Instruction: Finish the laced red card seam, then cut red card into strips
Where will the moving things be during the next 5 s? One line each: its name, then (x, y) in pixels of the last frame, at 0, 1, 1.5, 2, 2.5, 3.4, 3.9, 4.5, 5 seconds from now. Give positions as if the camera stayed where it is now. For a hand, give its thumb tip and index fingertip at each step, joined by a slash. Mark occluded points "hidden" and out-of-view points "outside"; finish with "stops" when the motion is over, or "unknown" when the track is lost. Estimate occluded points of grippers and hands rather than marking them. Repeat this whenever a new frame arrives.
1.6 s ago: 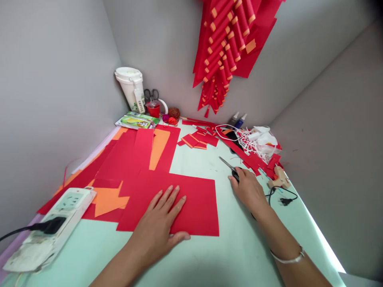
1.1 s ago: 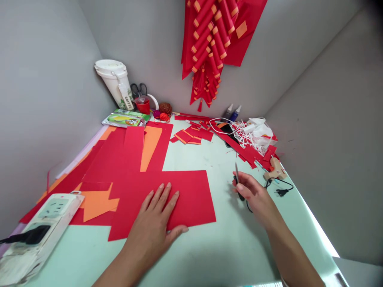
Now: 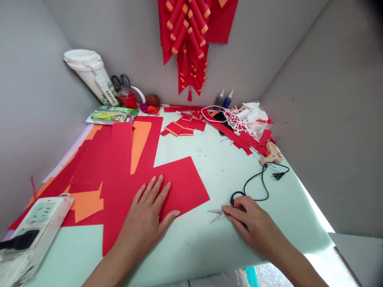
black-handled scissors: (228, 211) (227, 197) (228, 192) (225, 190) (222, 195) (220, 192) (220, 193) (220, 197) (217, 199)
red card sheet: (154, 201) (155, 201) (155, 201) (155, 200) (155, 201) (162, 194) stops
right hand: (234, 217)/(223, 209) (227, 204)/(219, 196) (229, 196)/(221, 190) (226, 196)/(218, 189) (222, 203)/(215, 194) (229, 203)/(221, 195) (230, 205)/(220, 197) (230, 210)/(220, 200) (226, 214)/(216, 204)

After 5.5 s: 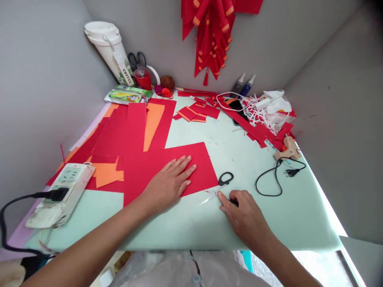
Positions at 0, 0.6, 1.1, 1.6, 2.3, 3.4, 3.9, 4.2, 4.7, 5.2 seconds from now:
black-handled scissors: (219, 191) (210, 197) (200, 200) (187, 204) (178, 217) (144, 230) (136, 232) (132, 235) (135, 234) (117, 259)
red card sheet: (170, 175) (171, 174) (171, 173) (171, 173) (171, 175) (168, 179) stops
right hand: (226, 203)/(218, 193) (217, 206)/(210, 197) (209, 211)/(202, 200) (199, 215)/(192, 203) (192, 224)/(186, 210) (172, 226)/(165, 213) (166, 230)/(161, 214) (172, 228)/(166, 215) (172, 233)/(162, 221) (169, 250)/(154, 240)

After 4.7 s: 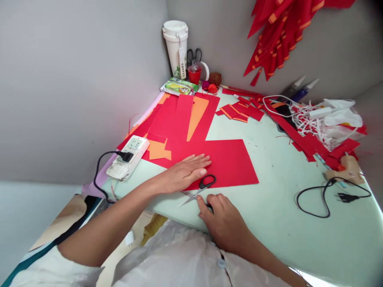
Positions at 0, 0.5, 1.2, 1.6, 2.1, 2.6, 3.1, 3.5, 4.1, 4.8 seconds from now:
black-handled scissors: (199, 194) (186, 207) (278, 159) (269, 144) (290, 129) stops
red card sheet: (212, 163) (211, 164) (208, 166) (208, 167) (209, 174) (221, 146) (216, 140) (214, 139) (202, 116) (201, 114)
red card sheet: hidden hidden hidden hidden hidden (259, 141) (256, 146) (258, 139) (256, 135) (273, 136)
left hand: (207, 171)/(213, 163) (206, 172)/(213, 163) (209, 173)/(201, 143) (219, 162)/(211, 134) (219, 151)/(210, 146) (218, 119)/(214, 125) (209, 117)/(203, 115) (202, 117)/(198, 112) (183, 106)/(182, 97) (176, 102)/(181, 93)
right hand: (204, 211)/(197, 198) (202, 224)/(190, 210) (254, 161)/(255, 152) (244, 152)/(245, 145) (252, 150)/(251, 142) (258, 146)/(249, 142) (265, 141)/(254, 147) (272, 137)/(260, 142) (287, 134)/(275, 131) (306, 135)/(296, 134)

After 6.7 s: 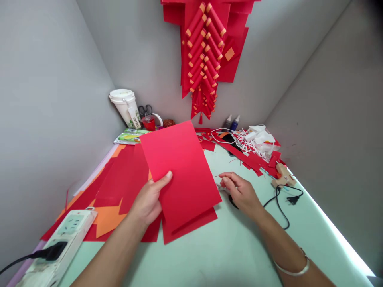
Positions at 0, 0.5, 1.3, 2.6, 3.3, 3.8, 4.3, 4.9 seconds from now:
black-handled scissors: (227, 189) (230, 189) (215, 198) (213, 208) (211, 207) (211, 208) (212, 208) (216, 201)
red card sheet: (180, 174) (166, 165) (155, 166) (152, 165) stops
left hand: (175, 175)/(176, 169) (158, 168)/(161, 161) (145, 167)/(149, 159) stops
right hand: (224, 180)/(219, 178) (239, 199)/(226, 185) (221, 196)/(210, 191) (214, 218)/(207, 202) (213, 218)/(206, 200) (216, 214)/(209, 200) (217, 216)/(209, 200) (219, 209)/(212, 195)

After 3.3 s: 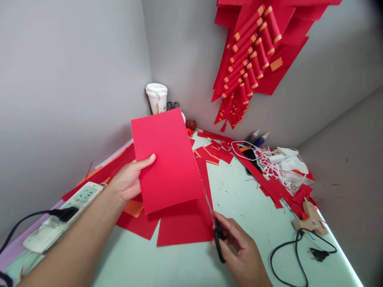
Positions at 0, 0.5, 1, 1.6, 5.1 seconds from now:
black-handled scissors: (216, 226) (216, 227) (217, 227) (222, 220) (215, 229)
red card sheet: (167, 159) (164, 159) (165, 159) (166, 160) (172, 168)
right hand: (215, 238)/(211, 214) (220, 235)/(214, 216) (219, 238)/(215, 215) (223, 230)/(219, 211) (245, 229)/(238, 214)

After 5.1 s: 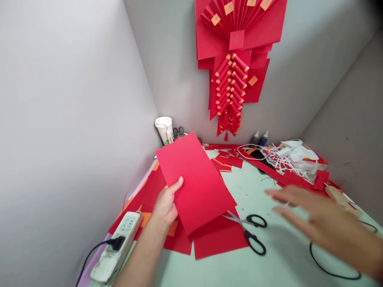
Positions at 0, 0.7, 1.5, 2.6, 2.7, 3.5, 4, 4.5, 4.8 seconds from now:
black-handled scissors: (247, 227) (244, 215) (246, 222) (247, 218) stops
right hand: (273, 221)/(262, 209) (256, 229)/(243, 213) (251, 233)/(239, 216) (252, 231)/(239, 213) stops

